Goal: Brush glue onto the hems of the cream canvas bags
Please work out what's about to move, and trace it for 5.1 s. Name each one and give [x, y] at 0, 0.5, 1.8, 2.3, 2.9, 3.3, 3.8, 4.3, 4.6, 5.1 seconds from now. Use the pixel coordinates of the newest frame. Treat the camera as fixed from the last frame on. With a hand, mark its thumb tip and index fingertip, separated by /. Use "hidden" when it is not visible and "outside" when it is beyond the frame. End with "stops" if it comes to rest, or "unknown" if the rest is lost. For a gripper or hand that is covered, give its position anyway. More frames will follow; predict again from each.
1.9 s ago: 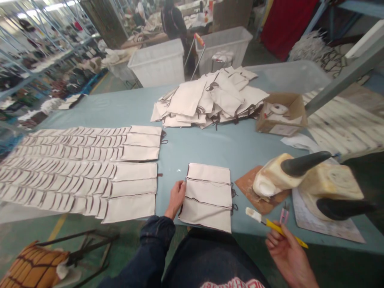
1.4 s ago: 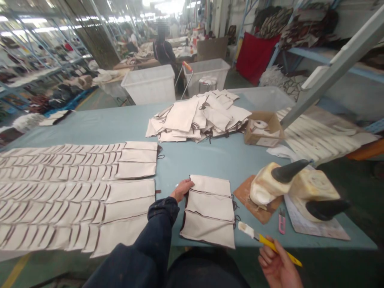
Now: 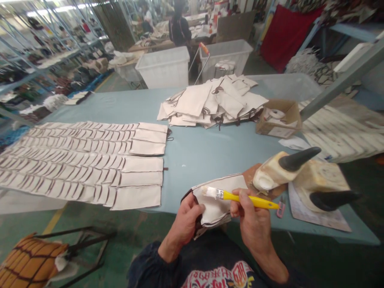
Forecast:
yellow-handled glue brush: [236, 198] [238, 200] [252, 211] [247, 212] [253, 204] [246, 184] [238, 174] [252, 201] [251, 206] [246, 207]
cream canvas bag with brown lining: [218, 201] [218, 202] [204, 189] [205, 191] [219, 196] [223, 210] [219, 203] [213, 202] [209, 197] [211, 194]
left hand: [207, 206]/[207, 191] [208, 208]/[210, 193] [197, 215]/[204, 220] [199, 216]/[206, 222] [205, 202]/[209, 199] [213, 210]/[219, 197] [205, 208]/[208, 208] [205, 211]/[211, 218] stops
right hand: [241, 190]/[233, 194] [239, 194]/[232, 198] [253, 198]/[247, 210] [248, 197]/[244, 211] [263, 190]/[254, 202] [244, 181]/[238, 181] [234, 170]/[230, 172] [256, 189]/[249, 198] [250, 194]/[244, 206] [247, 195]/[241, 208]

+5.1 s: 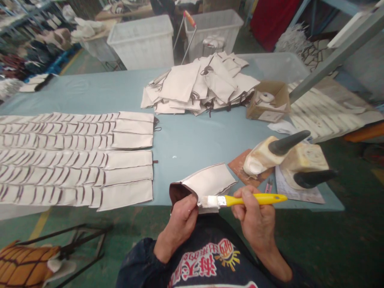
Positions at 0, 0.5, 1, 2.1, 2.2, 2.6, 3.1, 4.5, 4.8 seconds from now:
yellow-handled glue brush: [240, 200] [234, 200] [232, 190] [242, 190] [242, 190] [232, 189] [241, 196] [233, 192] [240, 194]
cream canvas bag with brown lining: [203, 187] [203, 185] [205, 185] [208, 190] [209, 196] [212, 206] [216, 209] [205, 198] [207, 193]
left hand: [196, 205]/[205, 210] [197, 203]/[206, 207] [200, 201]/[211, 198] [203, 195]/[206, 194] [203, 193]/[205, 190] [209, 201]/[214, 195] [208, 202]/[213, 200] [203, 199]/[200, 211] [204, 197]/[201, 211]
right hand: [241, 188]/[234, 201] [236, 187]/[230, 199] [233, 179]/[226, 189] [246, 179]/[239, 189] [248, 180]/[241, 189] [235, 186]/[225, 191] [241, 196]/[232, 200] [237, 183]/[229, 194] [243, 189]/[233, 198]

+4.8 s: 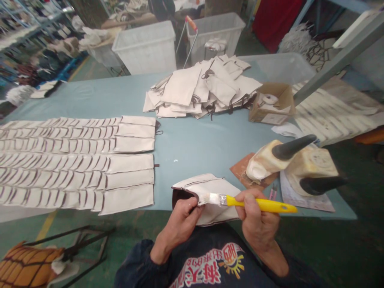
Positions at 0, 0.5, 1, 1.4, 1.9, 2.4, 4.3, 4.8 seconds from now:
yellow-handled glue brush: [241, 202] [234, 212] [226, 187] [242, 188] [234, 196] [245, 196] hidden [243, 236]
cream canvas bag with brown lining: [207, 200] [207, 194] [214, 209] [217, 213] [215, 216] [215, 215] hidden [215, 196]
left hand: [204, 204]/[201, 218] [202, 205]/[202, 219] [210, 202]/[213, 206] [203, 204]/[199, 210] [201, 205]/[206, 198] [200, 203]/[203, 201] unknown
right hand: [244, 197]/[234, 207] [234, 200]/[225, 210] [221, 184]/[216, 183] [246, 181]/[235, 188] [231, 195]/[223, 199] [239, 191]/[231, 195] unknown

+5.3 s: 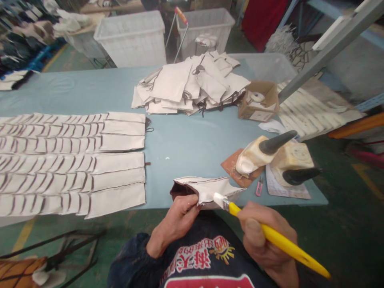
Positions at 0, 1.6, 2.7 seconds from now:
yellow-handled glue brush: [252, 222] hidden [236, 212]
cream canvas bag with brown lining: [204, 192] [208, 214] [215, 210]
left hand: [201, 204]/[196, 216] [202, 209]/[209, 198] [208, 206]/[214, 195]

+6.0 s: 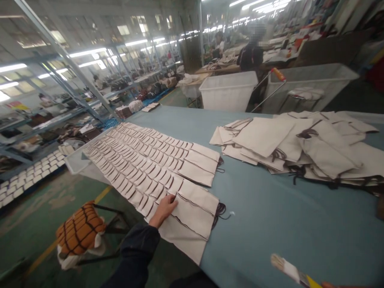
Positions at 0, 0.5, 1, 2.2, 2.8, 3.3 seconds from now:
cream canvas bag with brown lining: [189, 218] [203, 218] [213, 210] stops
left hand: [176, 201]/[177, 202] [188, 201]/[187, 202] [245, 235]/[235, 216] [262, 241]/[256, 218] [254, 217]/[245, 199] outside

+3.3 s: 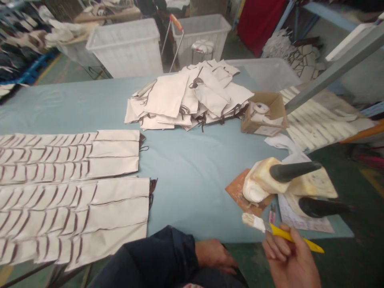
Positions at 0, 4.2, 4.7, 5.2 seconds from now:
yellow-handled glue brush: [280, 232] hidden [297, 205] [297, 222]
cream canvas bag with brown lining: [167, 94] [148, 91] [204, 181] [205, 193]
left hand: [242, 277]/[239, 265] [113, 59]/[120, 75] [197, 220]/[209, 208] [183, 208]/[184, 206]

